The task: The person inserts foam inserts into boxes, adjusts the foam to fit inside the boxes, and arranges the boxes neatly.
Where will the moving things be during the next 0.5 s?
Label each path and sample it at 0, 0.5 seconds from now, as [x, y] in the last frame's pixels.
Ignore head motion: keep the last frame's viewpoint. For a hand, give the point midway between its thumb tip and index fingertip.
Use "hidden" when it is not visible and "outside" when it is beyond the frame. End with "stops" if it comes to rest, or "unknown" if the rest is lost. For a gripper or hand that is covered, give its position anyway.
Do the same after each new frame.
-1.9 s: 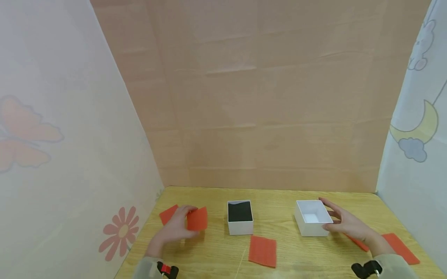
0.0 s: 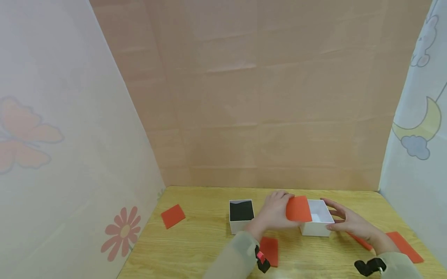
red foam square: [298, 209] [315, 209]
left hand: [304, 212] [319, 212]

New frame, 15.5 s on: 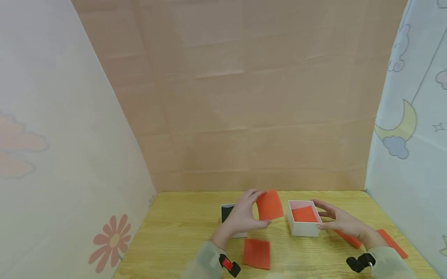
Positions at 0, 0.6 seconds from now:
red foam square: [270, 205] [293, 211]
left hand: [274, 208] [299, 214]

